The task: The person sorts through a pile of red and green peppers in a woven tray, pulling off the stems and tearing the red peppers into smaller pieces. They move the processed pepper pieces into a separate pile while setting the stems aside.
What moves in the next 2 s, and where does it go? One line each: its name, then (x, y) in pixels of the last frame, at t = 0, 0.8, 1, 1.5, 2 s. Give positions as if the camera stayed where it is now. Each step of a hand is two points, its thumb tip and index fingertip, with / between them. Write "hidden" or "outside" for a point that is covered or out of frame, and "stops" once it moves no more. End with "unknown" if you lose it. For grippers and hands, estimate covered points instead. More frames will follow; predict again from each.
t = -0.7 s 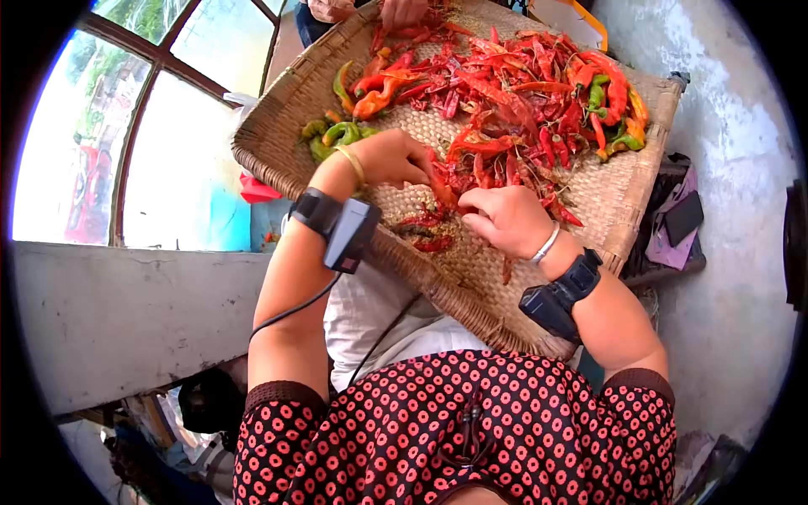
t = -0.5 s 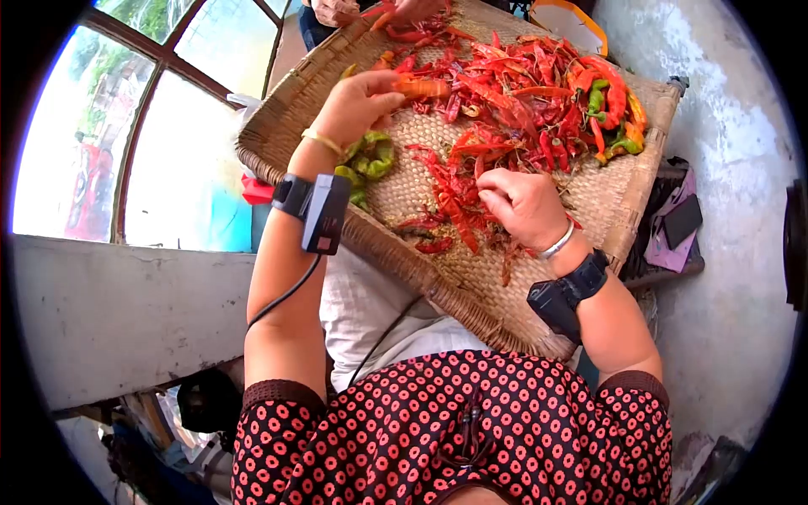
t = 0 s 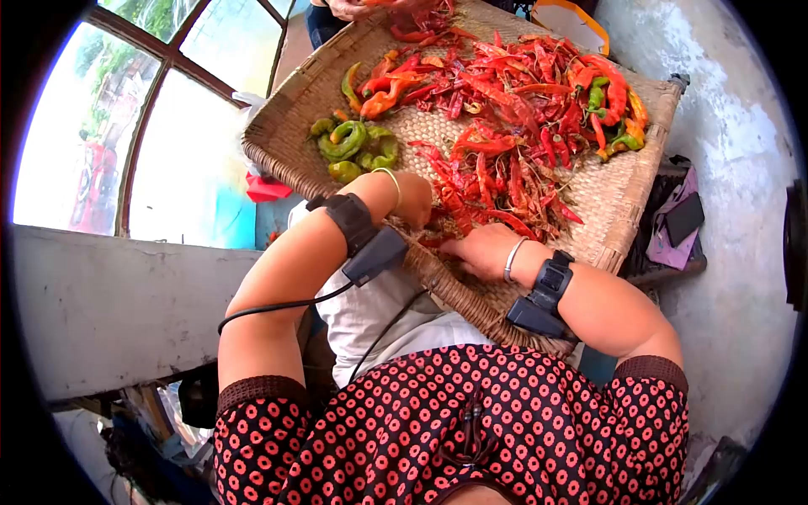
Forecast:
left hand: (417, 226)/(417, 220) (418, 198)/(417, 191) (411, 153)/(406, 150) (415, 175)/(409, 167) (426, 184)/(409, 169)
right hand: (462, 262)/(453, 254) (472, 233)/(479, 221) (472, 232)/(473, 218) (472, 236)/(474, 224) (472, 238)/(477, 228)

